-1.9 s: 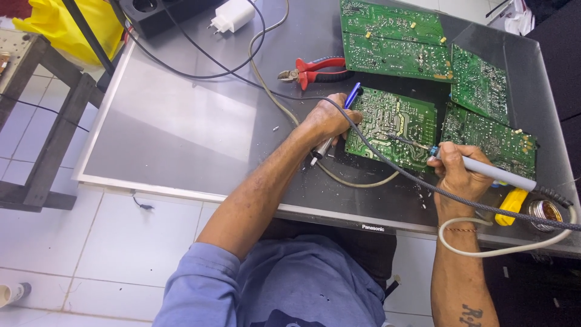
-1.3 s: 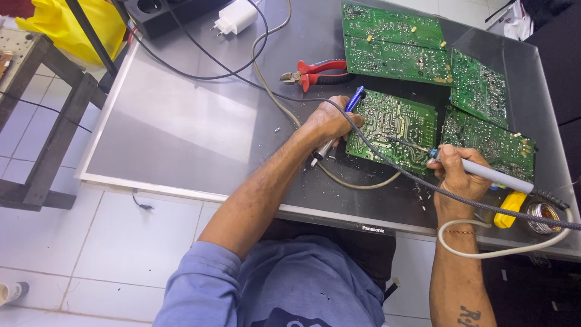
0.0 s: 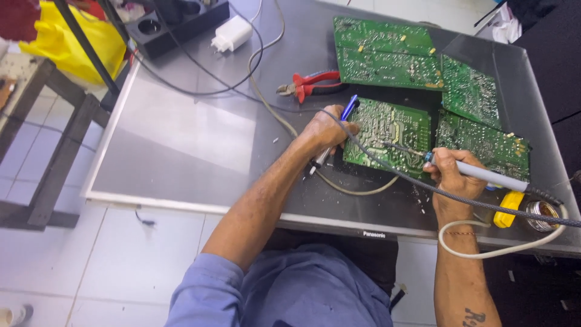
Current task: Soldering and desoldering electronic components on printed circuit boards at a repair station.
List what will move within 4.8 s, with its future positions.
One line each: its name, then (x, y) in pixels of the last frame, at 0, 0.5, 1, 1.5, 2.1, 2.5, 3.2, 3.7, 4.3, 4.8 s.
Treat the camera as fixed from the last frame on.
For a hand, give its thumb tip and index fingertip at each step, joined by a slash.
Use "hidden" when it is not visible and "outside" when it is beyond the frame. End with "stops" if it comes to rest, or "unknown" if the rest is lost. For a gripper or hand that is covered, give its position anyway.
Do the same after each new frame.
grey soldering iron: (474, 172) (470, 171) (467, 171) (470, 178) (463, 177) stops
right hand: (440, 150)/(440, 154) (438, 149)/(436, 155) (438, 149)/(436, 153) (439, 161)/(436, 161) (431, 161)/(429, 160) (426, 161)/(427, 162) (430, 161)/(430, 161) (430, 160)/(429, 160) (428, 165)/(431, 163) (431, 162)/(433, 162)

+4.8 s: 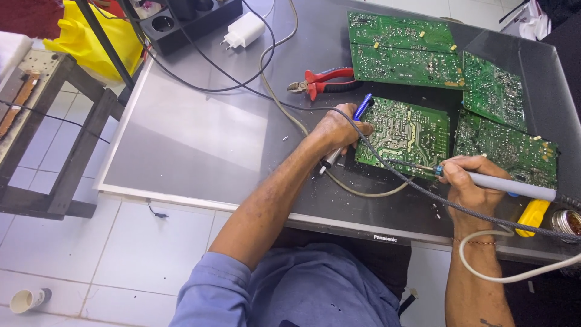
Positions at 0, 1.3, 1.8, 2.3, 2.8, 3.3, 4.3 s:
blue and silver desoldering pump: (347, 133) (347, 132) (347, 133) (347, 132) (344, 122) (367, 89) (359, 74)
left hand: (372, 127)/(363, 124) (374, 127)/(363, 125) (374, 127)/(363, 125) (376, 123)/(363, 125) (370, 105)/(354, 113) (384, 71)/(377, 69) (364, 45)/(379, 38)

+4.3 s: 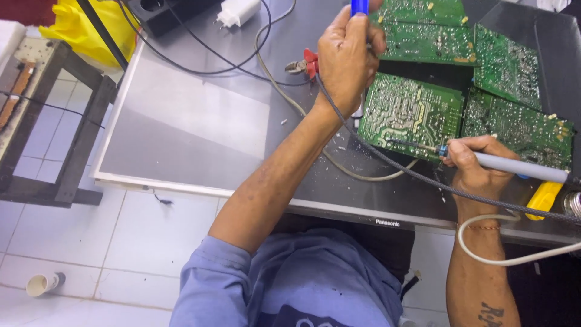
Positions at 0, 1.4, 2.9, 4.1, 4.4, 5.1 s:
grey soldering iron: (494, 162) (493, 161) (494, 161) (492, 130) stops
blue and silver desoldering pump: (359, 50) (364, 84) (363, 82) (358, 71) (351, 67) (355, 70)
left hand: (363, 16)/(380, 8) (380, 72)/(368, 62) (377, 71)/(364, 64) (374, 58)/(358, 52) (365, 53)/(353, 48) (372, 58)/(355, 54)
right hand: (455, 143)/(454, 144) (454, 141)/(454, 144) (456, 139)/(456, 142) (454, 115)/(455, 117) (456, 116)/(455, 117) (451, 116)/(450, 118)

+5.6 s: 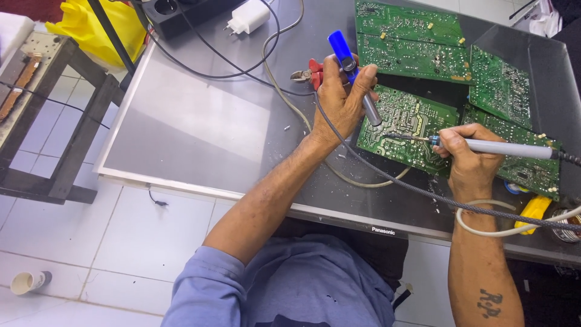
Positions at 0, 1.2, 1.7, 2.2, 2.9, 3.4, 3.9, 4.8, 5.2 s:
grey soldering iron: (482, 146) (472, 146) (471, 146) (472, 146) (499, 145) stops
blue and silver desoldering pump: (357, 81) (353, 82) (352, 81) (352, 81) (341, 77) (343, 118) (346, 126) (341, 131) (341, 131)
left hand: (371, 70)/(358, 66) (368, 69)/(355, 67) (366, 69)/(353, 69) (366, 69)/(353, 68) (352, 58)/(344, 59) (369, 110)/(349, 106) (374, 119)/(355, 114) (366, 133)/(359, 121) (365, 135)/(357, 119)
right hand: (445, 130)/(444, 133) (433, 131)/(432, 132) (433, 131)/(433, 132) (434, 131)/(434, 132) (470, 126)/(469, 132) (468, 127)/(467, 130) (467, 125)/(462, 127) stops

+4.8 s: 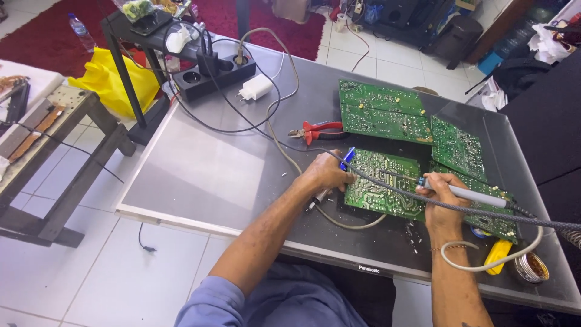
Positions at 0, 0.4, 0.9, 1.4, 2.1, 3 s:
grey soldering iron: (457, 192) (458, 191) (456, 188) (450, 188) (450, 187) (392, 159)
blue and silver desoldering pump: (331, 177) (331, 178) (333, 176) (330, 176) (334, 172) (365, 176)
left hand: (352, 180)/(346, 170) (352, 182)/(344, 168) (351, 182)/(345, 160) (348, 184)/(343, 166) (360, 174)/(349, 173) (402, 168)/(393, 172)
right hand: (433, 174)/(431, 177) (432, 174)/(430, 176) (431, 173)/(428, 171) (427, 170)/(425, 168) (422, 171)/(424, 167) (401, 177)/(411, 152)

